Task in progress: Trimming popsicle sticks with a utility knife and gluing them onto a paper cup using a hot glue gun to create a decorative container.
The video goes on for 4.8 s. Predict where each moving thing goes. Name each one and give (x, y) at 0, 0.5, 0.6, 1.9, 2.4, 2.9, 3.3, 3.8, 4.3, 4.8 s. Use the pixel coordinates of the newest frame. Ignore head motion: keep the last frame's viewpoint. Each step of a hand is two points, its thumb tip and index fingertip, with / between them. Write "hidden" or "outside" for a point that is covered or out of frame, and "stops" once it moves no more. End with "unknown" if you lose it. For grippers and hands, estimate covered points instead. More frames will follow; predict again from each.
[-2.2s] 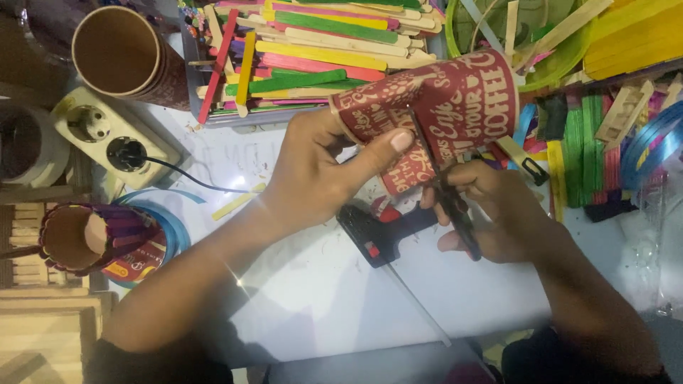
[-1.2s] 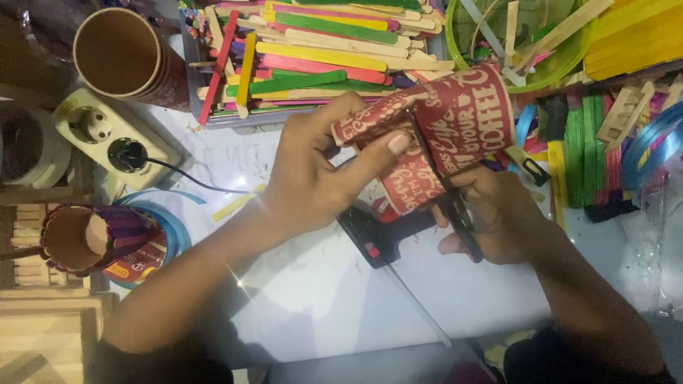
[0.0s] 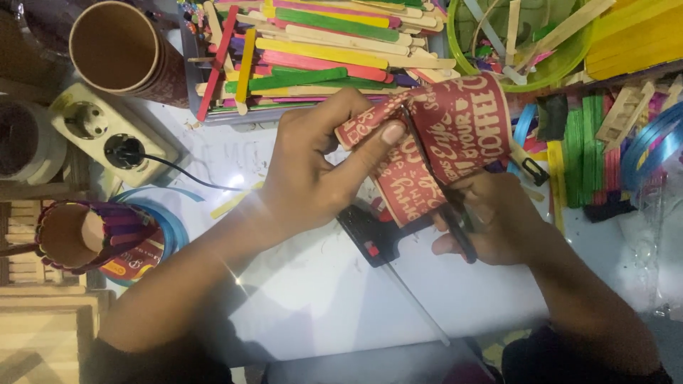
red printed paper cup: (461, 123) (463, 128) (460, 129) (468, 155) (470, 165) (480, 174) (500, 140) (530, 125) (505, 136) (505, 136)
paper cup rim ring: (393, 162) (394, 166) (391, 166) (407, 193) (407, 205) (412, 214) (397, 199) (373, 187) (399, 193) (438, 194)
black-handled scissors: (440, 194) (443, 194) (440, 192) (440, 187) (441, 192) (445, 192) (456, 167) (470, 164) (472, 180) (496, 167)
left hand: (395, 136)/(376, 140) (395, 130)/(380, 131) (392, 126)/(378, 130) (401, 150)/(390, 155) (413, 160)/(398, 167) (419, 172)/(404, 179) (404, 161)/(401, 162) (397, 169)/(369, 152) (440, 223)/(400, 187) (443, 279)/(454, 122)
right hand: (431, 253)/(451, 224) (434, 252)/(451, 222) (431, 248)/(448, 222) (429, 219)/(446, 176) (436, 222)/(439, 175) (464, 175)/(435, 187) (442, 216)/(448, 183) (499, 204)/(435, 183) (424, 231)/(431, 197) (444, 218)/(443, 178)

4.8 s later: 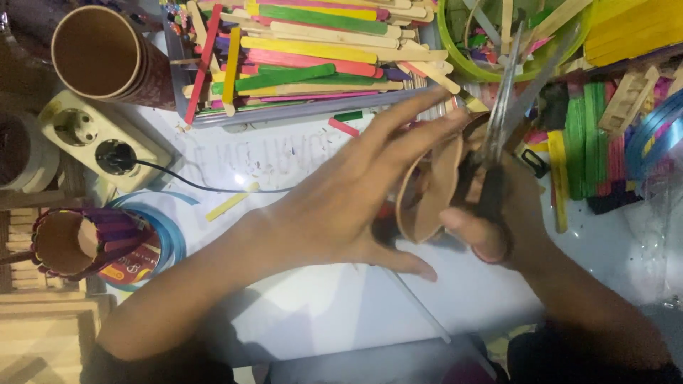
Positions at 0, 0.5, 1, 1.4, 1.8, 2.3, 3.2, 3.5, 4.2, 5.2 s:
red printed paper cup: (491, 133) (491, 133) (491, 133) (491, 133) (491, 133) (491, 133) (491, 133) (497, 127) (454, 199) (406, 172)
paper cup rim ring: (430, 190) (436, 211) (459, 186) (441, 186) (436, 185) (433, 178) (327, 121) (300, 147) (290, 150) (290, 150)
black-handled scissors: (491, 160) (517, 146) (559, 127) (556, 147) (529, 156) (536, 165) (546, 119) (533, 116) (505, 189) (480, 154)
left hand: (435, 278)/(438, 116) (444, 232)/(453, 159) (436, 191)/(428, 194) (427, 241)/(406, 186) (426, 226)/(438, 195) (418, 210)/(423, 152) (331, 165)/(331, 148) (318, 165)/(286, 171) (448, 237)/(452, 144) (407, 219)/(435, 151)
right hand: (438, 215)/(437, 173) (460, 197)/(472, 156) (481, 159)/(510, 137) (476, 214)/(496, 153) (466, 230)/(478, 155) (451, 201)/(484, 164) (505, 166)/(533, 107) (501, 164)/(527, 111) (449, 224)/(460, 179) (493, 184)/(488, 136)

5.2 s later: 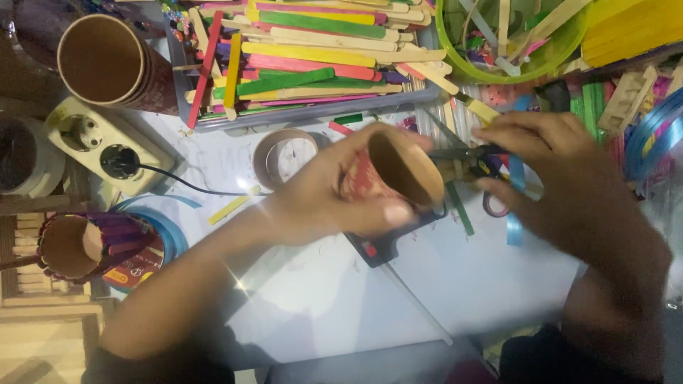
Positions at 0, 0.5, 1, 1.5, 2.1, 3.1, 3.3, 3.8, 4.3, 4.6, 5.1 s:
red printed paper cup: (391, 176) (411, 193) (435, 178) (441, 189) (441, 187) (449, 166) (422, 189) (302, 93) (246, 87) (269, 79) (392, 113)
paper cup rim ring: (286, 158) (286, 158) (279, 163) (101, 132) (188, 159) (222, 159) (193, 157) stops
black-handled scissors: (475, 156) (459, 142) stops
green popsicle stick: (281, 80) (281, 80) (281, 80) (281, 80) (281, 80) (281, 80) (281, 80) (323, 61) (378, 36) (421, 17) (379, 145)
left hand: (401, 221)/(429, 154) (398, 253)/(397, 134) (276, 182)/(281, 187) (108, 178)/(116, 157) (207, 184)/(194, 189) (262, 164)/(241, 167) (414, 255)/(408, 157) (339, 122)/(290, 2) (211, 100)/outside (275, 87)/(243, 7) (382, 150)/(364, 138)
right hand: (490, 185)/(484, 138) (455, 226)/(466, 238) (472, 209)/(480, 189) (473, 213)/(487, 195) (470, 220)/(485, 194) (440, 208)/(457, 189) (428, 238)/(429, 219) (443, 141)/(451, 123) (327, 76)/(331, 76) (463, 63)/(471, 39) (416, 171)/(426, 161)

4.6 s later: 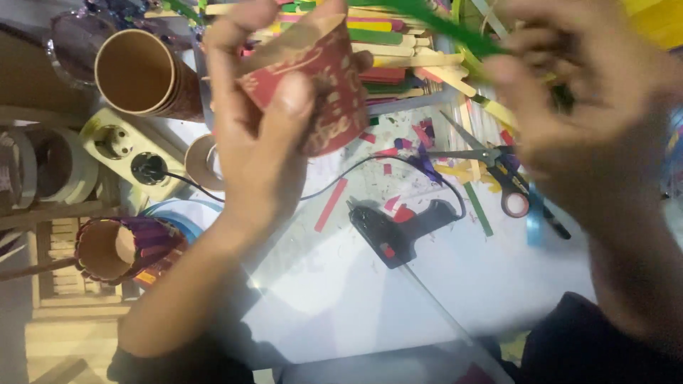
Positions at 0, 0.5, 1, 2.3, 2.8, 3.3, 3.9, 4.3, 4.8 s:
red printed paper cup: (307, 87) (408, 120) (412, 118) (402, 114) (409, 124) (467, 310) (463, 351) (455, 351) (431, 244)
green popsicle stick: (443, 23) (400, 147) (406, 156) (407, 132) (426, 142) (370, 104) (356, 64) (347, 38) (335, 5)
yellow popsicle stick: (335, 20) (335, 20) (335, 20) (335, 20) (335, 20) (335, 20) (335, 20) (335, 20) (371, 12)
left hand: (311, 95)/(277, 22) (407, 151)/(389, 140) (413, 151)/(404, 146) (408, 140)/(389, 143) (429, 164)/(413, 157) (468, 363)/(481, 307) outside/(498, 304) outside/(497, 312) (432, 291)/(451, 201)
right hand: (484, 65)/(492, 42) (437, 172)/(447, 162) (447, 193)/(440, 185) (453, 155)/(459, 152) (459, 160)/(469, 140) (389, 115)/(407, 109) (367, 56)/(359, 44) (338, 39)/(342, 12) (392, 29)/(394, 30)

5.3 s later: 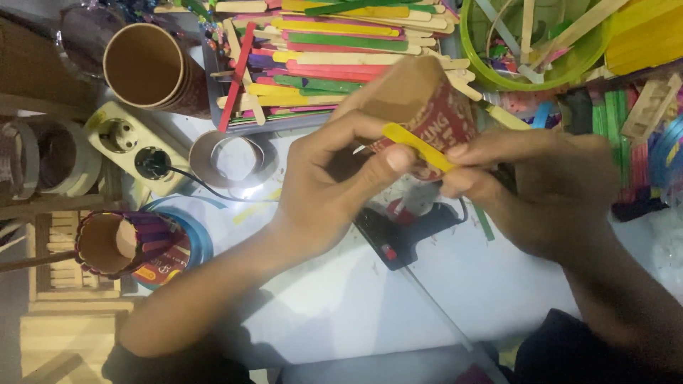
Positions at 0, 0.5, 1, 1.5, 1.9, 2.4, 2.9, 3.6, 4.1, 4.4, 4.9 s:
yellow popsicle stick: (419, 148) (413, 139) (422, 152) (409, 147) (403, 143) (400, 143) (398, 149) (395, 150) (392, 155) (393, 157) (397, 160)
left hand: (404, 157)/(415, 141) (403, 135)/(404, 127) (420, 159)/(423, 139) (426, 158)/(439, 147) (422, 155)/(431, 125) (422, 155)/(428, 124) (428, 160)/(433, 142) (433, 167)/(438, 141) (436, 168)/(440, 150) (436, 172)/(440, 143) (439, 171)/(442, 143)
right hand: (448, 180)/(468, 159) (449, 167)/(457, 145) (467, 153)/(469, 151) (467, 160)/(454, 154) (451, 172)/(456, 163) (444, 175)/(458, 169) (439, 178)/(456, 167) (445, 175)/(464, 162) (442, 167)/(462, 160) (446, 169)/(464, 160) (458, 166)/(481, 147)

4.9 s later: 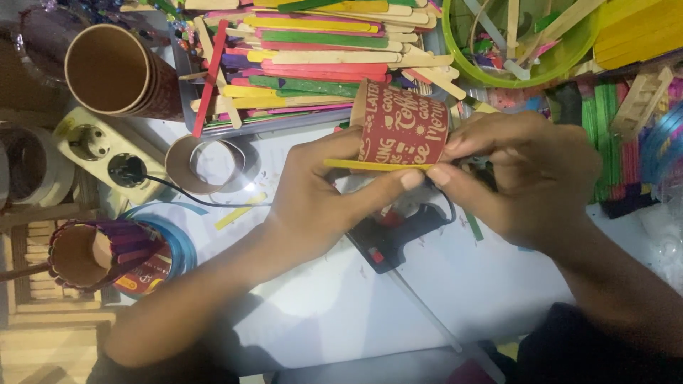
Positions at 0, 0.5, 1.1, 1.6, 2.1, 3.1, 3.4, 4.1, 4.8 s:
red printed paper cup: (400, 126) (392, 132) (394, 133) (394, 131) (396, 133) (392, 129) (292, 74) (319, 106) (345, 111)
yellow popsicle stick: (377, 165) (373, 167) (377, 170) (376, 166) (378, 169) (398, 152) (428, 145) (391, 175) (355, 204)
black hot glue gun: (382, 236) (382, 236) (382, 236) (382, 236) (382, 236) (382, 236) (382, 236) (371, 242) (536, 169)
left hand: (416, 179)/(420, 149) (413, 179)/(413, 156) (412, 179)/(415, 156) (410, 177)/(411, 153) (412, 179)/(415, 151) (409, 177)/(416, 144) (311, 115)/(315, 98) (312, 139)/(313, 142) (336, 135)/(342, 121)
right hand: (440, 170)/(462, 151) (432, 167)/(453, 147) (439, 165)/(455, 144) (440, 163)/(456, 144) (434, 170)/(448, 155) (441, 149)/(460, 148) (467, 155)/(464, 143) (406, 243)/(377, 216) (521, 160)/(468, 171)

